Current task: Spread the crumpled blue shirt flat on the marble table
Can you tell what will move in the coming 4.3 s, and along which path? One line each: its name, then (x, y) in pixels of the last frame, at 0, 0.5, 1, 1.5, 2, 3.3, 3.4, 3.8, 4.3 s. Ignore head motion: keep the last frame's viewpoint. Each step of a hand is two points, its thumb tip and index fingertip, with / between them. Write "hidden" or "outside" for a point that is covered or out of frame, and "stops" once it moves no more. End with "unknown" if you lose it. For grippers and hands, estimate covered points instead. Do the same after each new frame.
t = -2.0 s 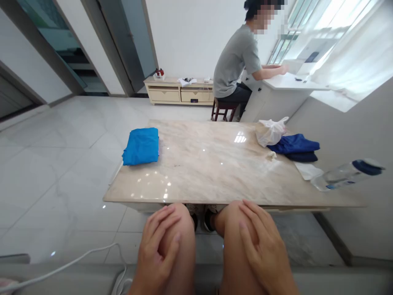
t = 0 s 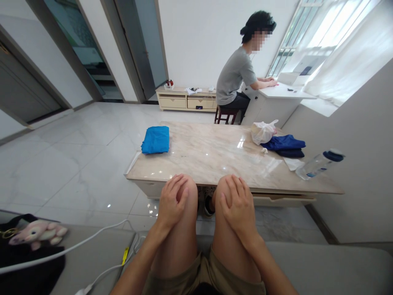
blue T-shirt: (156, 139) (156, 139) (158, 138) (164, 136) (206, 146) (201, 155) (201, 153) (207, 153) (209, 156)
left hand: (184, 186)/(187, 178) (165, 143)/(160, 140) (158, 138)/(156, 140) (167, 111)/(165, 116) (188, 123)/(187, 129) (200, 137)/(200, 142) (198, 136)/(199, 141) (200, 145)/(193, 146) (199, 150)/(194, 150)

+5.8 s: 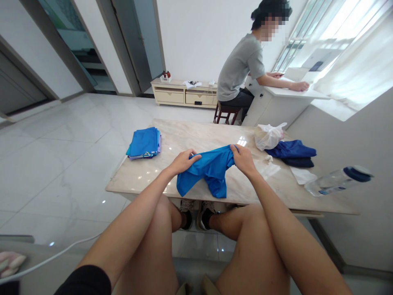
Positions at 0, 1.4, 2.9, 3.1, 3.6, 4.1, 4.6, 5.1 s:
blue T-shirt: (206, 169) (197, 174) (200, 174) (201, 179) (197, 174) (199, 179) (207, 192) (199, 179)
left hand: (200, 156)/(197, 159) (190, 154)/(185, 155) (209, 165)/(207, 148) (217, 170)/(218, 166) (189, 151)/(185, 150) (180, 182)/(180, 172) (183, 166)/(178, 168) (169, 150)/(166, 150)
right hand: (230, 143)/(233, 154) (218, 180)/(221, 180) (221, 153)/(221, 154) (218, 152)/(218, 155) (217, 172)/(216, 173) (225, 167)/(224, 169) (238, 162)/(233, 160) (236, 151)/(240, 158)

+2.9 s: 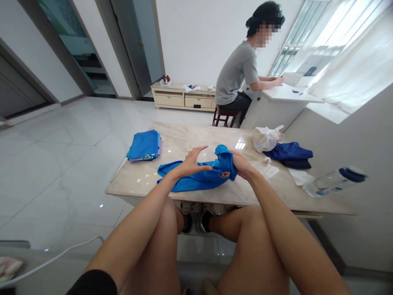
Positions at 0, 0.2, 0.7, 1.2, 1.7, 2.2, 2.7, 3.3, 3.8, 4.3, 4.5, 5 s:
blue T-shirt: (200, 176) (201, 181) (197, 176) (199, 181) (207, 194) (199, 181) (202, 188) (199, 190) (196, 194) (200, 185) (201, 199) (206, 184)
left hand: (208, 167)/(206, 150) (216, 172)/(217, 168) (188, 153)/(185, 152) (180, 184)/(180, 175) (183, 168)/(178, 170) (170, 153)/(166, 153) (179, 168)/(177, 167) (175, 172)/(169, 171) (174, 184)/(167, 181) (150, 177)/(141, 175) (143, 188)/(133, 186) (132, 154)/(133, 157)
right hand: (220, 155)/(220, 156) (217, 153)/(217, 157) (217, 174)/(216, 175) (224, 169)/(223, 171) (237, 163)/(232, 162) (235, 153)/(238, 160) (238, 154)/(239, 157) (237, 169)/(237, 169) (220, 179)/(224, 174) (253, 154)/(254, 151) (271, 166)/(270, 164) (287, 160)/(291, 159)

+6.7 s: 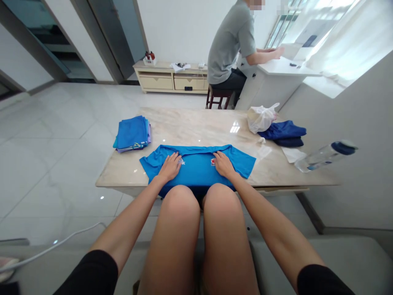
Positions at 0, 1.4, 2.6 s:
blue T-shirt: (198, 168) (197, 161) (195, 146)
left hand: (180, 163)/(181, 156) (183, 133)/(179, 127) (182, 132)/(180, 125)
right hand: (215, 159)/(213, 154) (222, 135)/(225, 129) (227, 139)/(226, 136)

